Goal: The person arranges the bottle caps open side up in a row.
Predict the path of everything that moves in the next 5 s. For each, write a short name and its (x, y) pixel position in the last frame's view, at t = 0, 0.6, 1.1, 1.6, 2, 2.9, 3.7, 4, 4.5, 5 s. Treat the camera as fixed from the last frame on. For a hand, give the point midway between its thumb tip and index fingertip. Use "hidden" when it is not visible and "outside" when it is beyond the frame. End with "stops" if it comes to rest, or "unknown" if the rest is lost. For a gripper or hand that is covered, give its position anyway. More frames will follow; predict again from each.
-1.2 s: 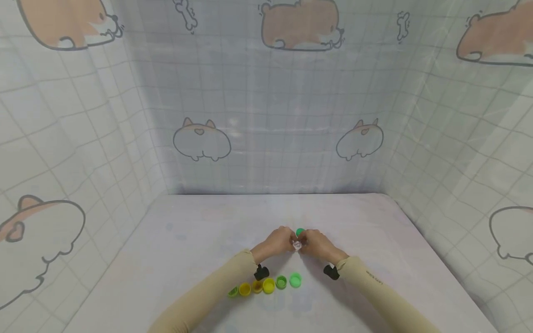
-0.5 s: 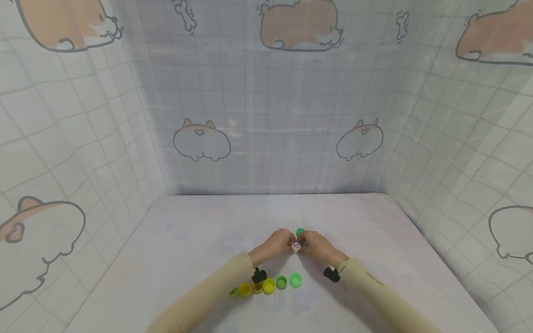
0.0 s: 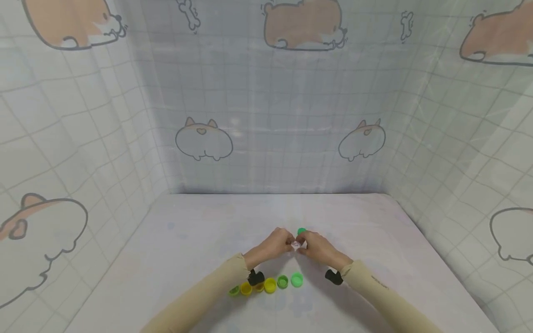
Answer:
white bottle cap: (296, 245) (293, 242) (291, 235) (290, 236) (291, 237) (292, 241) (302, 246) (307, 253) (310, 269) (308, 275)
left hand: (288, 249) (285, 245) (284, 240) (286, 240) (285, 241) (285, 246) (296, 251) (300, 260) (303, 276) (300, 284)
right hand: (290, 249) (286, 246) (287, 239) (287, 238) (285, 241) (287, 247) (297, 252) (302, 260) (306, 274) (304, 282)

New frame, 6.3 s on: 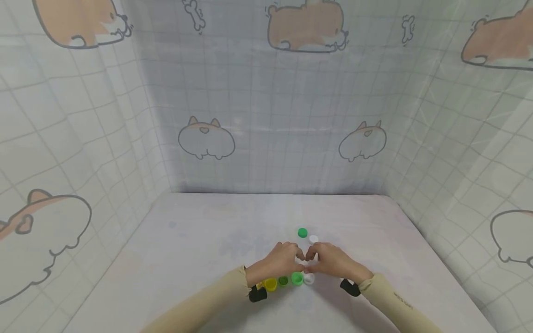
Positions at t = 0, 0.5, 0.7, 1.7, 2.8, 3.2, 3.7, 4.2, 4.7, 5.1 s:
left hand: (299, 268) (295, 261) (291, 256) (294, 235) (295, 235) (294, 235) (294, 237) (292, 240) stops
right hand: (298, 269) (300, 261) (303, 252) (299, 235) (297, 236) (297, 236) (296, 236) (292, 239) stops

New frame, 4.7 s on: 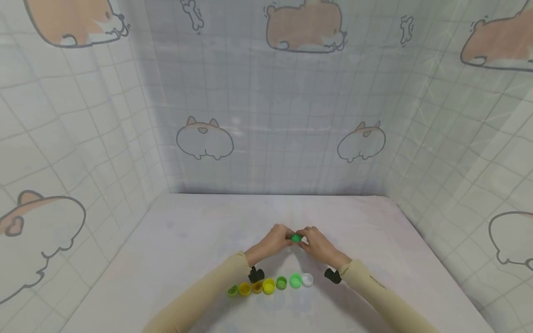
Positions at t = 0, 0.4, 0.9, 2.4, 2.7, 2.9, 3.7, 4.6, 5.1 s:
dark green bottle cap: (297, 239) (296, 237) (297, 236) (295, 239) (297, 239) (299, 239) (312, 249) (317, 271) (316, 276)
left hand: (290, 244) (290, 242) (289, 236) (288, 244) (291, 244) (293, 244) (304, 257) (309, 278) (308, 283)
right hand: (289, 242) (289, 241) (289, 237) (289, 243) (291, 243) (293, 243) (305, 256) (313, 276) (311, 281)

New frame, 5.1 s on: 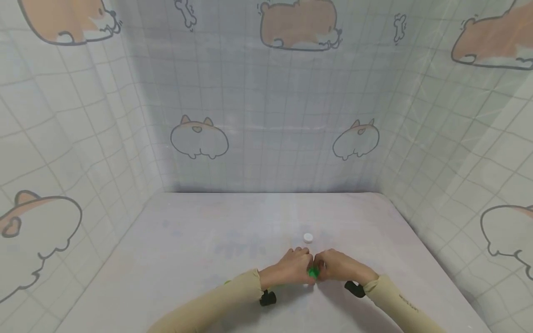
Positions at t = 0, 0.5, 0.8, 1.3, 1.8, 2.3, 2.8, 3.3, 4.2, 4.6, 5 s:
left hand: (305, 280) (307, 280) (305, 267) (293, 246) (295, 237) (300, 232) (301, 240) (301, 239) (298, 239) (299, 235) (299, 230)
right hand: (309, 278) (307, 278) (305, 267) (313, 249) (310, 238) (303, 234) (302, 240) (302, 239) (300, 239) (298, 235) (299, 232)

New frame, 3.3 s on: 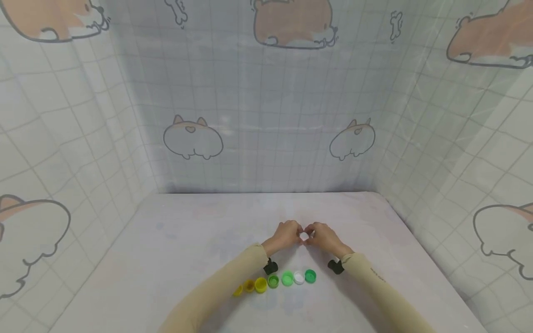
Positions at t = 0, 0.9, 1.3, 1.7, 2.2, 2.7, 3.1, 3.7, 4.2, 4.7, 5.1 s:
white bottle cap: (304, 236) (302, 238) (301, 233) (302, 232) (301, 235) (296, 239) (298, 241) (305, 241) (314, 249) (323, 264) (324, 272)
left hand: (297, 240) (294, 241) (295, 237) (295, 232) (293, 238) (289, 243) (290, 245) (297, 245) (307, 254) (315, 270) (316, 278)
right hand: (298, 241) (296, 241) (295, 237) (295, 234) (293, 233) (290, 244) (291, 245) (299, 245) (310, 255) (319, 269) (319, 276)

